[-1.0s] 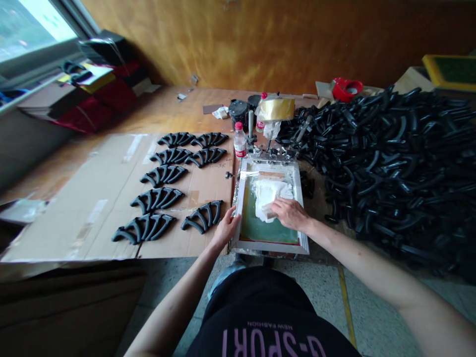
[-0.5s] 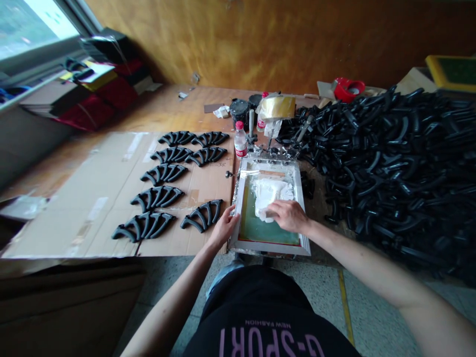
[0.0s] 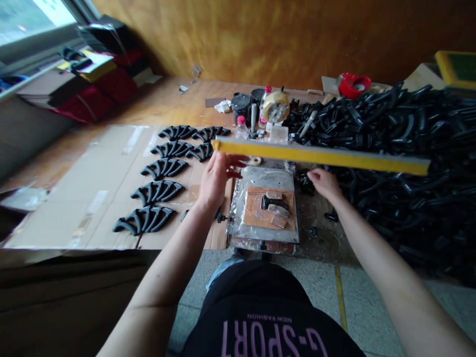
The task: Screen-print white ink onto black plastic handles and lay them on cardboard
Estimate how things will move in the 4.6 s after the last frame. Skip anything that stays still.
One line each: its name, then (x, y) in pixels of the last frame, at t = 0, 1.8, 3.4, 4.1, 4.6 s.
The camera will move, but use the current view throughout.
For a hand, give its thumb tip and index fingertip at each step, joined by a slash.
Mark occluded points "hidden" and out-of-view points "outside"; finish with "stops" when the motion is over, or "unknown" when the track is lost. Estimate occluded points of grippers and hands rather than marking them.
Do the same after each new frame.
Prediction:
aluminium screen-printing frame: (297, 156) (279, 201) (297, 153) (287, 141) (287, 141)
black plastic handle: hidden hidden (275, 203) (218, 229) (178, 224)
left hand: (217, 142)/(238, 145) (233, 193)/(238, 192) (221, 141)/(239, 146) (215, 217)/(225, 222) (191, 220)/(195, 220)

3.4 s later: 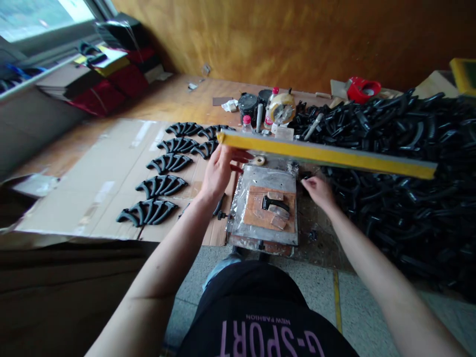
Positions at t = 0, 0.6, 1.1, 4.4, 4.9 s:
aluminium screen-printing frame: (301, 154) (291, 142) stops
fan-shaped bunch of black handles: (200, 207) (200, 207) (198, 206) (219, 161) (219, 161)
black plastic handle: (276, 202) (218, 225) (180, 217) (216, 206) (215, 197)
black plastic handle: hidden hidden hidden (336, 197) (289, 202)
left hand: (226, 138)/(244, 144) (216, 213)/(226, 219) (192, 215)/(196, 216) (213, 200)/(211, 208) (227, 152)/(230, 160)

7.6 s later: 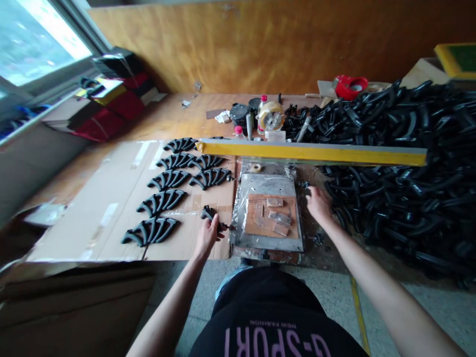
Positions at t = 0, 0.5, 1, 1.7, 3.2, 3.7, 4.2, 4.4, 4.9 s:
aluminium screen-printing frame: (294, 155) (294, 155) (276, 207) (271, 209) (287, 152) (287, 152) (275, 208) (271, 209) (269, 209)
small ink squeegee: (276, 137) (276, 137) (276, 137) (276, 216) (273, 135) (273, 135) (273, 135) (273, 135) (276, 217)
black plastic handle: (307, 191) (278, 205) hidden hidden (195, 226) stops
right hand: (304, 201)/(302, 196) (286, 206)/(280, 203) unknown

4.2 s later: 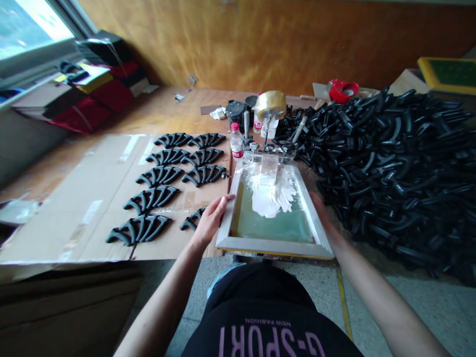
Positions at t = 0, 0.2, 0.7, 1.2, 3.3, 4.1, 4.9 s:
aluminium screen-printing frame: (272, 204) (267, 206) (265, 206) (268, 206) (272, 206) (265, 205) (290, 165)
small ink squeegee: (269, 170) (269, 170) (270, 213) (263, 180) (268, 167) (266, 207) (273, 139)
left hand: (227, 199)/(233, 196) (236, 216)/(231, 203) (236, 216)/(232, 206) (234, 210)/(230, 201) (225, 196)/(233, 196) (234, 214)/(230, 208) (208, 152)/(229, 155)

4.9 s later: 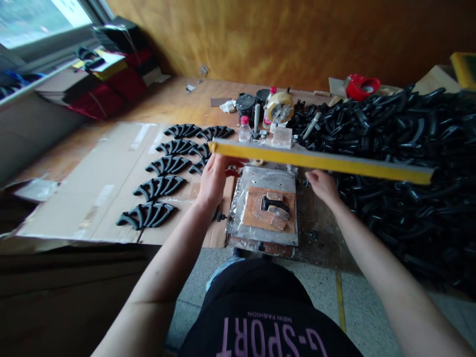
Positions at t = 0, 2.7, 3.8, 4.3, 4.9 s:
aluminium screen-printing frame: (301, 161) (304, 147) (304, 147) (289, 189) (273, 201)
small ink squeegee: (282, 138) (282, 138) (282, 138) (282, 138) (272, 200)
black plastic handle: hidden (321, 196) (271, 203) hidden hidden
left hand: (218, 142)/(239, 147) (215, 209)/(213, 208) (224, 147)/(227, 151) (226, 170)/(238, 176) (241, 206)/(239, 199)
right hand: (305, 173)/(305, 178) (314, 203)/(319, 200) (272, 205)/(273, 198) unknown

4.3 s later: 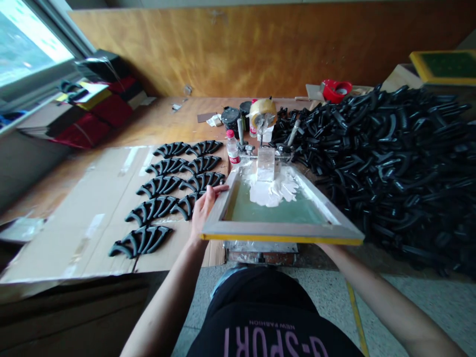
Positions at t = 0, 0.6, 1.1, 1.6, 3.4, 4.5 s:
aluminium screen-printing frame: (273, 201) (265, 210) (266, 211) (281, 171) (267, 212) (270, 212)
small ink squeegee: (266, 164) (263, 210) (265, 216) (265, 149) (265, 149) (267, 171)
left hand: (212, 188)/(227, 191) (235, 219)/(234, 212) (235, 218)/(232, 211) (205, 160)/(225, 162) (231, 214)/(229, 206) (223, 204)/(228, 203)

